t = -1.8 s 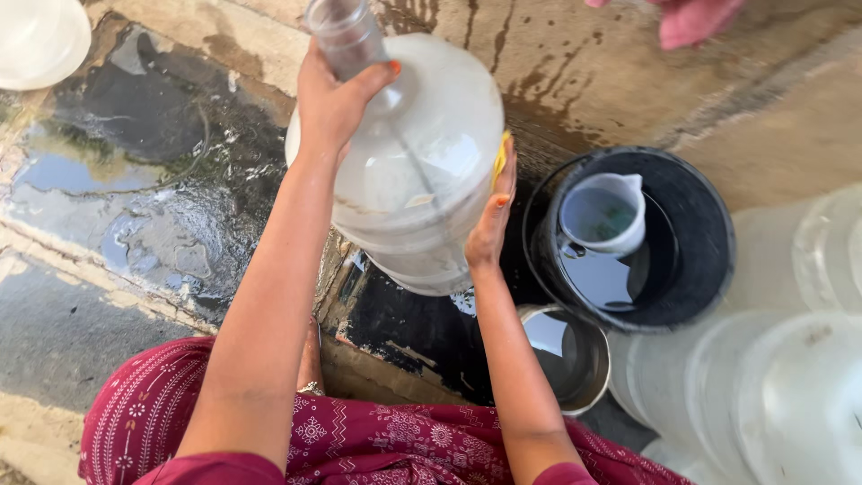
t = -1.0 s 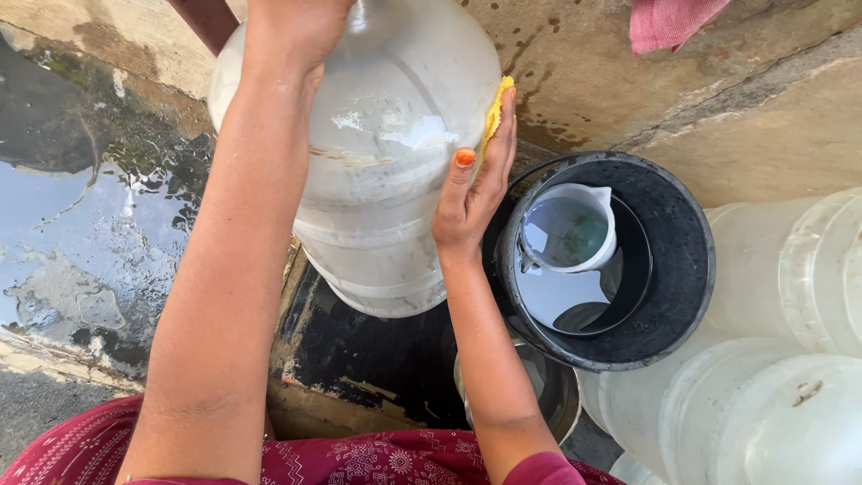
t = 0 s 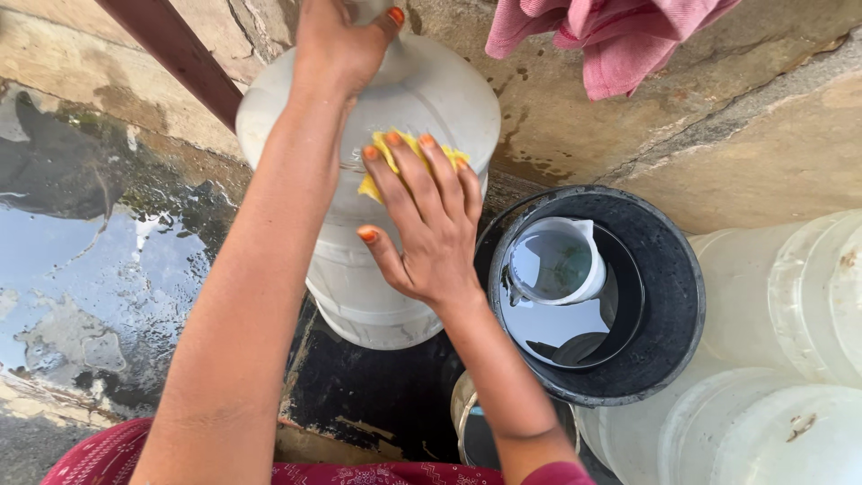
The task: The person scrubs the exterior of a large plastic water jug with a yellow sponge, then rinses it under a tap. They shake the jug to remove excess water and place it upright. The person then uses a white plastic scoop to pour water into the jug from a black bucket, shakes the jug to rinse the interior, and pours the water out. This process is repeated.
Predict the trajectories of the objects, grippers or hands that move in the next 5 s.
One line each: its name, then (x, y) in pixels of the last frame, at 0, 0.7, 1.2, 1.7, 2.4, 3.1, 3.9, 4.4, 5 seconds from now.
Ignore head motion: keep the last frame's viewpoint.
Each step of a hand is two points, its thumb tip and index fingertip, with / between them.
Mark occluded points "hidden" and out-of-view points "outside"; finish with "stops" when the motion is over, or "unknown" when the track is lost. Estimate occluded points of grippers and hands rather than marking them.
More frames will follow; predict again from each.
large clear plastic water jug: (375, 187) (381, 191) (374, 193) (353, 245) (289, 363) (267, 268) (255, 267) (228, 274) (226, 263)
yellow sponge: (408, 162) (427, 90) (421, 99) (397, 167) (291, 386) (371, 301) (421, 248) (369, 328) (384, 326)
right hand: (373, 208)/(391, 138) (399, 131)/(422, 78) (395, 150)/(414, 89) (373, 208)/(401, 144) (257, 453)/(258, 386) (459, 295)/(437, 279) (379, 262)/(422, 243) (338, 359)/(381, 312) (418, 305)/(377, 291)

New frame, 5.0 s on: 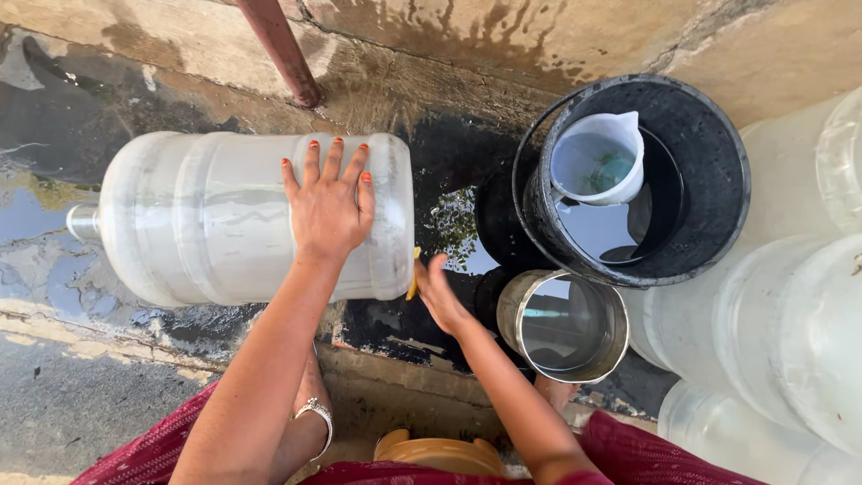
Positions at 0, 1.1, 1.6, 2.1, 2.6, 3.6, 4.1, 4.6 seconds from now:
large clear plastic water jug: (253, 218) (259, 218) (254, 221) (262, 226) (260, 223) (272, 255) (340, 245) (351, 245)
yellow sponge: (414, 272) (416, 174) (417, 168) (413, 147) (382, 293) (357, 201) (442, 173) (326, 205)
left hand: (365, 180)/(361, 148) (366, 178)/(362, 146) (366, 177)/(363, 146) (366, 184)/(363, 152) (360, 169)/(356, 145) (221, 180)/(204, 170) (249, 215)/(198, 203) (207, 222)/(202, 204)
right hand: (445, 247)/(402, 240) (429, 181)/(382, 174) (445, 184)/(394, 170) (444, 152)/(397, 147) (377, 330)/(376, 278) (338, 228)/(365, 182) (411, 191)/(455, 153) (314, 246)/(332, 201)

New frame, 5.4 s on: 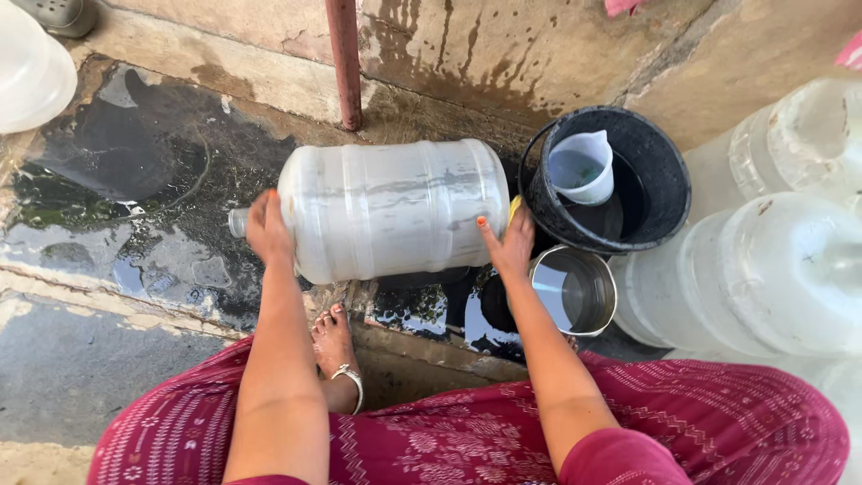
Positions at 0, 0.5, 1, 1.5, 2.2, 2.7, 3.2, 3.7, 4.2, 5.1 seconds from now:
large clear plastic water jug: (391, 209) (390, 220) (396, 221) (399, 222) (392, 211) (386, 201) (393, 199) (391, 204) (410, 216) (396, 207)
yellow sponge: (515, 209) (499, 165) (434, 176) (391, 238) (506, 181) (481, 135) (460, 147) (485, 135) (305, 164) (467, 148)
left hand: (278, 195)/(274, 194) (306, 187)/(273, 193) (302, 184)/(279, 187) (305, 177)/(282, 180) (301, 191)/(270, 187) (316, 160)/(287, 153) (318, 151)/(290, 146) (327, 193)/(279, 192) (329, 204)/(288, 197) (316, 177)/(284, 184)
right hand: (479, 217)/(511, 202) (462, 172)/(505, 166) (405, 207)/(435, 176) (382, 280)/(397, 238) (468, 201)/(513, 180) (463, 154)/(481, 134) (448, 181)/(461, 147) (466, 148)/(487, 132) (285, 174)/(297, 160) (424, 164)/(457, 142)

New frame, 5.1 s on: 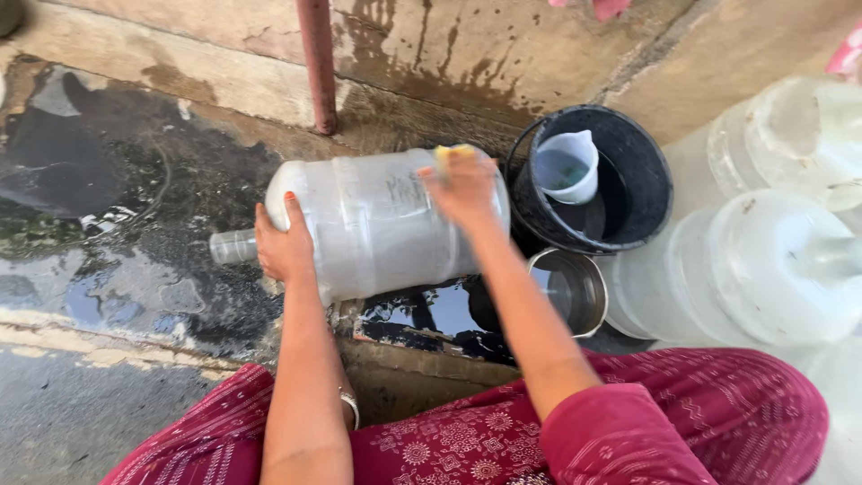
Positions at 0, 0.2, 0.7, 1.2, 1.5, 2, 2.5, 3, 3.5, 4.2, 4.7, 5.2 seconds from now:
yellow sponge: (454, 155) (459, 152) (490, 167) (372, 216) (397, 206) (443, 189) (466, 168) (379, 154) (354, 198) (438, 230) (514, 197) (350, 244)
left hand: (290, 197)/(253, 204) (288, 194)/(252, 202) (286, 192)/(254, 200) (289, 194)/(257, 202) (270, 230)/(252, 223) (287, 229)/(255, 239) (282, 221)/(250, 233) (275, 226)/(255, 232) (275, 225)/(256, 230) (271, 222)/(253, 229) (294, 220)/(257, 230) (308, 215)/(260, 219)
right hand: (409, 175)/(442, 148) (416, 182)/(437, 159) (456, 200)/(482, 164) (358, 284)/(373, 230) (476, 217)/(495, 203) (405, 229)/(435, 196) (435, 194)/(463, 163) (356, 163)/(384, 148) (350, 244)/(368, 198) (416, 271)/(432, 232) (473, 212)/(507, 202) (359, 291)/(369, 240)

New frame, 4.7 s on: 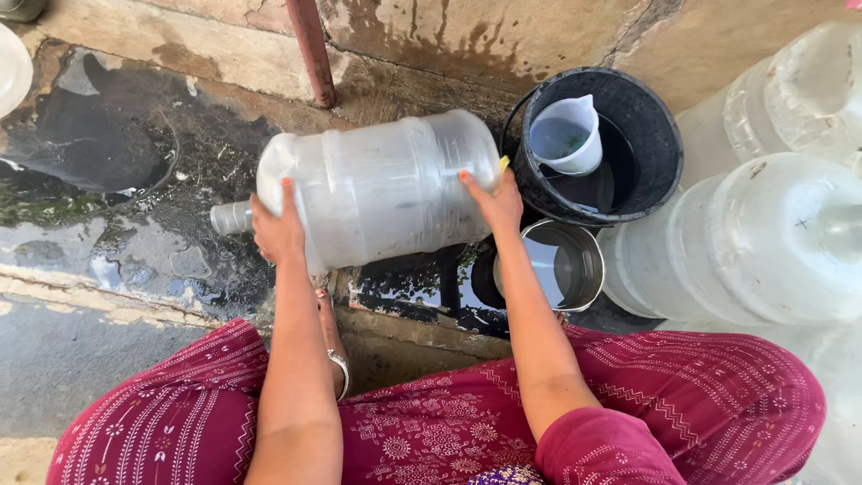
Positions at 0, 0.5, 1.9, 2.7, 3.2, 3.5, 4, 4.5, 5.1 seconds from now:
large clear plastic water jug: (377, 190) (380, 191) (391, 212) (270, 114) (276, 184) (262, 137) (246, 121) (341, 134) (513, 131)
yellow sponge: (504, 164) (337, 211) (513, 163) (482, 314) stops
left hand: (283, 188)/(252, 198) (297, 183)/(254, 187) (256, 211)/(264, 226) outside outside outside outside outside (199, 121)/(214, 147)
right hand: (463, 180)/(501, 171) (345, 256)/(355, 206) (508, 168)/(515, 164) (562, 163)/(543, 118) (508, 196)/(490, 184) (538, 192)/(522, 162) (580, 223)/(578, 151) (609, 126)/(623, 124) (722, 209)/(777, 140)

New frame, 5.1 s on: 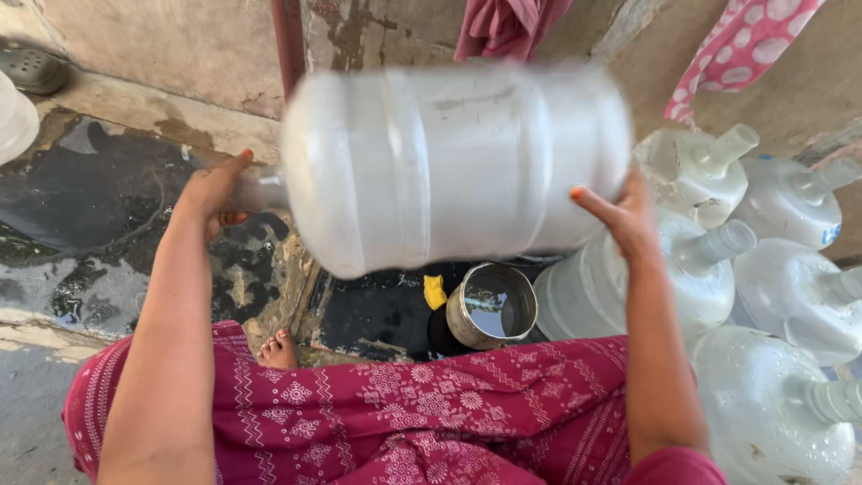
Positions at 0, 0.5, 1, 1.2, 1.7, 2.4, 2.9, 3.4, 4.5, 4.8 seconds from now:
large clear plastic water jug: (451, 167) (476, 110) (428, 224) (430, 204) (454, 131) (525, 128) (456, 233) (464, 171) (507, 171) (474, 239)
left hand: (248, 163)/(249, 185) (175, 122)/(169, 116) (232, 173)/(242, 200) (227, 162)/(231, 180) (181, 123)/(205, 145) (199, 97)/(218, 98) (276, 176)/(283, 205) (302, 199)/(322, 193) (271, 116)/(303, 128) (285, 189)/(299, 202)
right hand: (573, 204)/(599, 171) (609, 207)/(658, 160) (548, 223)/(572, 211) (557, 211)/(573, 205) (576, 234)/(617, 186) (710, 203)/(690, 157) (615, 210)/(591, 214) (631, 264)/(685, 142) (675, 196)/(649, 178) (597, 205)/(613, 218)

